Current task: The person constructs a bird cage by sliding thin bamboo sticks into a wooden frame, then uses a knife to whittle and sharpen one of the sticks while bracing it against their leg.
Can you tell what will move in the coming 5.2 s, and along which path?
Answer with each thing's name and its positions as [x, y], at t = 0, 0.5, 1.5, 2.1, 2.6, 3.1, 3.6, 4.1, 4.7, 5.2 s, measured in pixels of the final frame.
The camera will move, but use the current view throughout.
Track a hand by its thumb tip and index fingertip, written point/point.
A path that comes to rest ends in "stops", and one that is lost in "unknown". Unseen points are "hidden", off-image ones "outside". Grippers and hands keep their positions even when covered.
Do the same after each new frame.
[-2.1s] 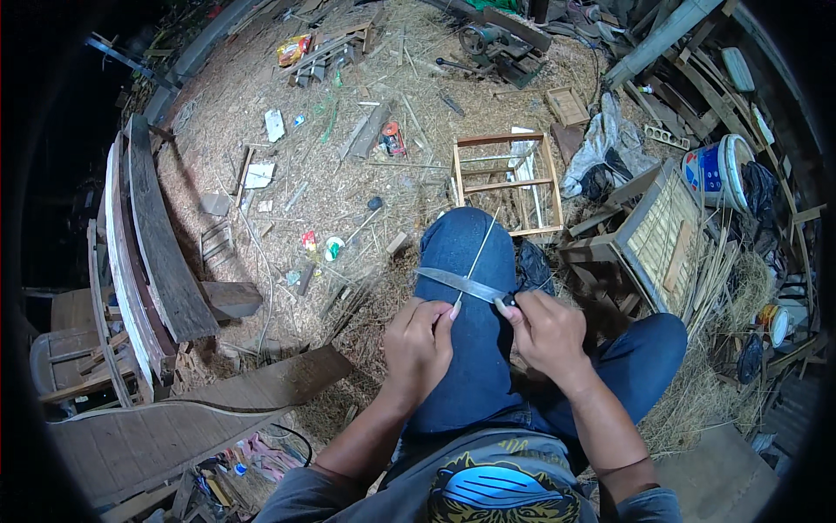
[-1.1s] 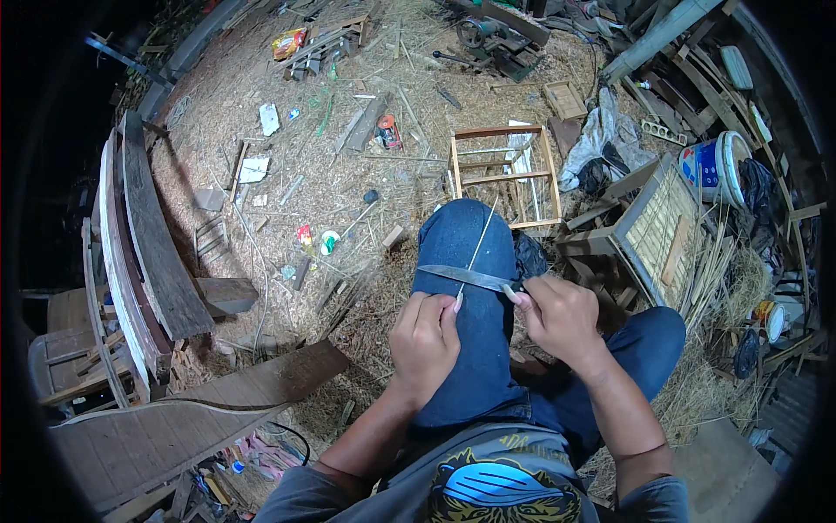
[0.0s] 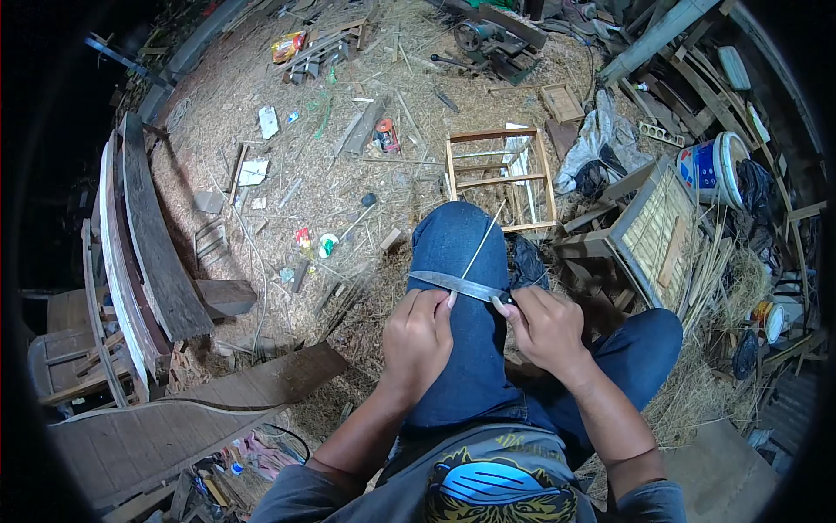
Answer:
steel knife with black handle: [475, 290] [471, 291] [473, 289] [477, 287] [490, 270] [492, 264] [475, 292] [488, 275] [480, 280] [492, 267]
right hand: [506, 308]/[519, 307] [502, 305]/[515, 306] [508, 297]/[519, 299] [513, 299]/[520, 296] [515, 297]/[522, 296] [518, 287]/[529, 288] [503, 308]/[516, 309] [514, 300]/[527, 301] [517, 298]/[523, 296] [521, 292]/[531, 292]

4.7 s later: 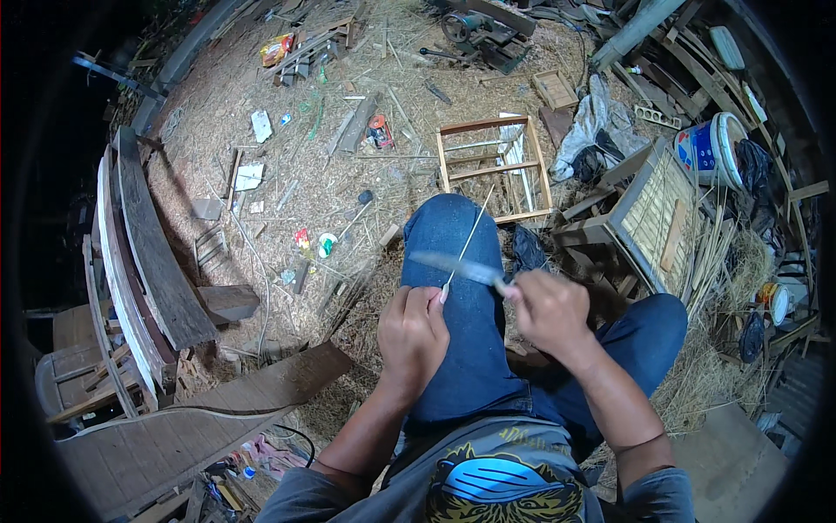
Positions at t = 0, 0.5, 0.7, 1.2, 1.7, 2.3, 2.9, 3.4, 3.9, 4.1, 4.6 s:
steel knife with black handle: [477, 272] [488, 259] [473, 286] [474, 268] [470, 274] [468, 277] [469, 277] [478, 257] [469, 276] [468, 276] [473, 267]
thin bamboo stick: [468, 241] [466, 242] [476, 240] [486, 230] [486, 231] [477, 234] [476, 236] [469, 240] [470, 241] stops
right hand: [515, 289]/[521, 287] [519, 283]/[529, 283] [508, 297]/[519, 295] [501, 288]/[514, 291] [497, 284]/[508, 288] [501, 281]/[511, 284] [502, 278]/[512, 284] [500, 276]/[512, 282] [496, 285]/[507, 287] stops

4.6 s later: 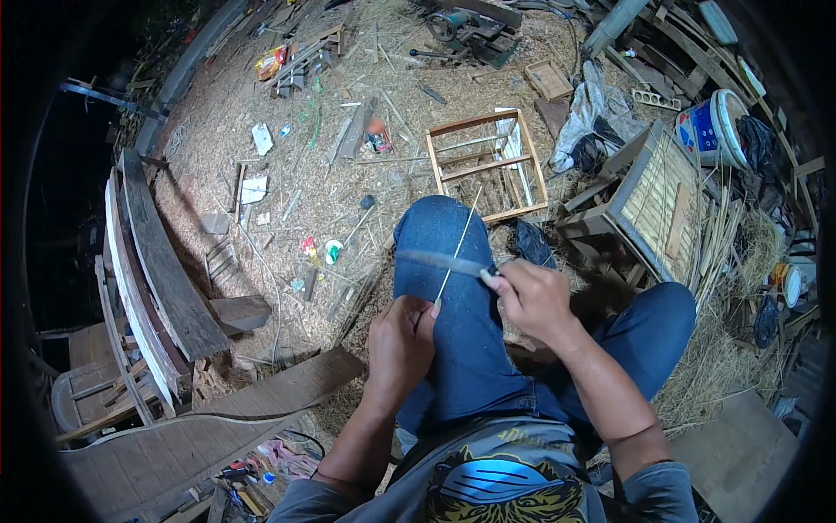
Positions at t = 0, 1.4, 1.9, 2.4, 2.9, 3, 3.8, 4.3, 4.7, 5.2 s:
steel knife with black handle: [466, 267] [465, 278] [462, 283] [472, 267] [466, 276] [467, 278] [480, 251] [464, 283] [469, 264] [459, 280]
thin bamboo stick: [458, 246] [461, 246] [459, 245] [457, 249] [461, 248] [462, 247] [457, 252] [452, 258] [450, 256] [447, 263]
left hand: [433, 305]/[420, 306] [427, 306]/[419, 305] [427, 309]/[420, 308] [430, 308]/[420, 305] [433, 305]/[422, 304] [433, 305]/[420, 303] [432, 305]/[421, 306] [427, 318]/[416, 323] [426, 316]/[414, 321] [423, 324]/[412, 329]

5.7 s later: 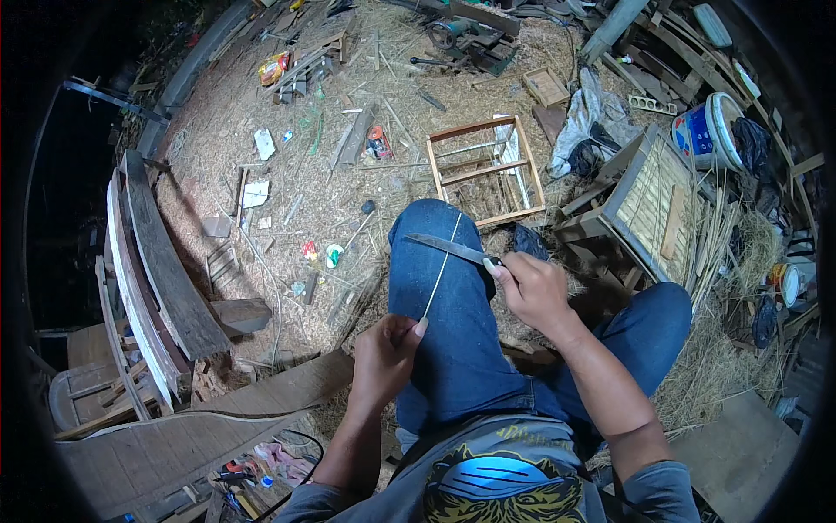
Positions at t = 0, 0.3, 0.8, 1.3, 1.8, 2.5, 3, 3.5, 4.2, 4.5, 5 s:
steel knife with black handle: [469, 254] [460, 276] [465, 260] [469, 256] [448, 299] [460, 279] [467, 256] [447, 256] [452, 251] [449, 256] [455, 247]
thin bamboo stick: [443, 267] [443, 263] [440, 263] [441, 262] [447, 253] [450, 246] [455, 238] [457, 208] [457, 211] [454, 210] [449, 218]
left hand: [422, 326]/[413, 333] [425, 319]/[415, 324] [421, 321]/[412, 327] [420, 316]/[412, 325] [418, 312]/[410, 314] [422, 305]/[415, 309] [422, 293]/[416, 297] [415, 269]/[411, 270] [420, 270]/[417, 271] [419, 271]/[416, 272] [420, 277]/[416, 280]
right hand: [494, 268]/[507, 272] [483, 291]/[496, 293] [483, 284]/[496, 285] [492, 270]/[505, 275] [477, 304]/[490, 304] [490, 287]/[504, 293] [489, 274]/[503, 278] [471, 268]/[487, 271] [476, 268]/[492, 271] [477, 267]/[493, 271] [482, 260]/[496, 263]

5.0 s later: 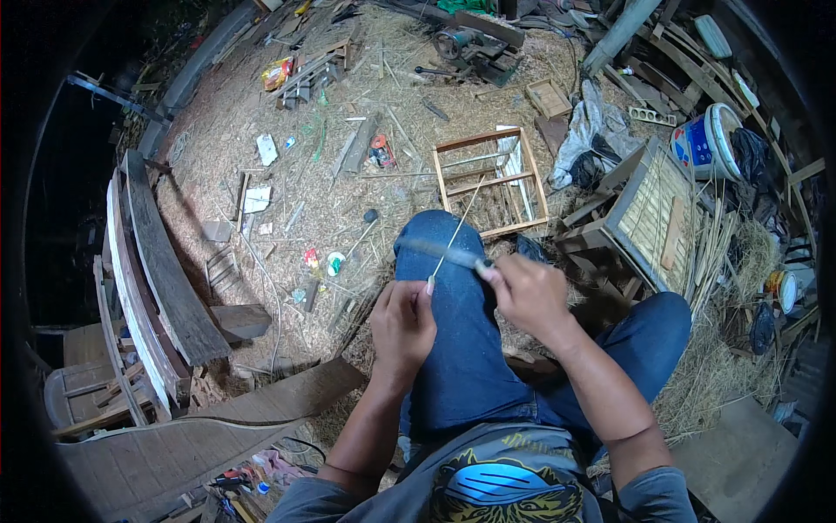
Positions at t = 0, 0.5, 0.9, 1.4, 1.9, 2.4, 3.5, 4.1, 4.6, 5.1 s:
steel knife with black handle: [462, 258] [469, 250] [469, 248] [457, 267] [456, 266] [471, 238] [470, 257] [459, 267] [450, 281] [450, 281]
thin bamboo stick: [457, 229] [454, 231] [452, 233] [445, 245] [437, 255] [433, 268] [433, 269] [442, 251] stops
left hand: [427, 287]/[423, 290] [426, 284]/[423, 293] [422, 284]/[419, 297] [418, 300]/[414, 309] [413, 311]/[409, 326] [404, 326]/[400, 343] [409, 330]/[402, 337] [415, 310]/[407, 315] stops
right hand: [489, 270]/[503, 273] [488, 276]/[499, 278] [489, 269]/[501, 272] [485, 274]/[496, 276] [485, 269]/[498, 273] [492, 256]/[505, 261] [491, 270]/[502, 274] [480, 287]/[495, 288] [479, 284]/[494, 285] [480, 280]/[492, 281]

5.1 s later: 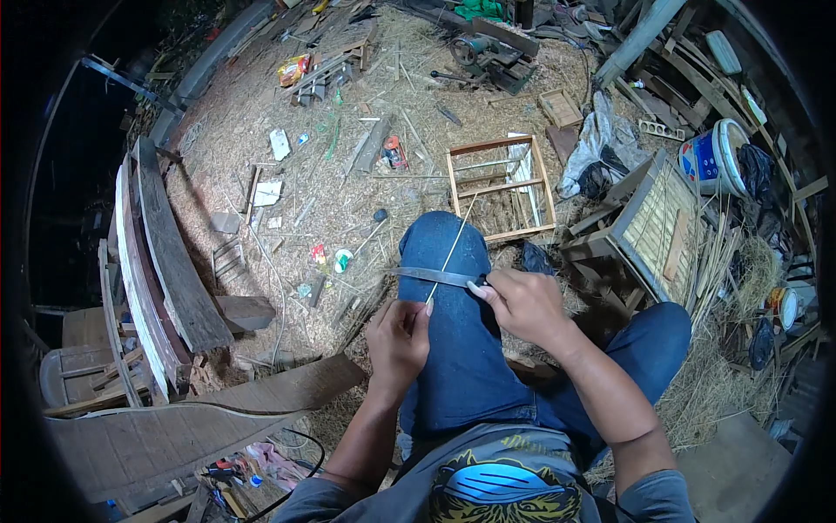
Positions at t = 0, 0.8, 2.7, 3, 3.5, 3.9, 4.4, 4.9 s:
steel knife with black handle: [458, 280] [473, 250] [586, 223] [627, 234] [645, 231] [653, 219] [651, 239] [651, 239]
thin bamboo stick: [453, 248] [451, 255] [546, 211] [614, 212] [646, 219] [642, 218] [599, 218] [532, 220]
left hand: [427, 307]/[421, 310] [428, 313]/[421, 315] [514, 277]/[515, 281] [593, 255]/[593, 262] [626, 245]/[623, 250] [624, 250]/[622, 255] [561, 221]/[559, 224] [494, 200]/[489, 185]
right hand: [488, 280]/[499, 282] [492, 273]/[504, 274] [599, 261]/[604, 257] [625, 263]/[627, 260] [637, 247]/[643, 253] [651, 224]/[648, 227] [605, 198]/[605, 197] [534, 198]/[537, 192]

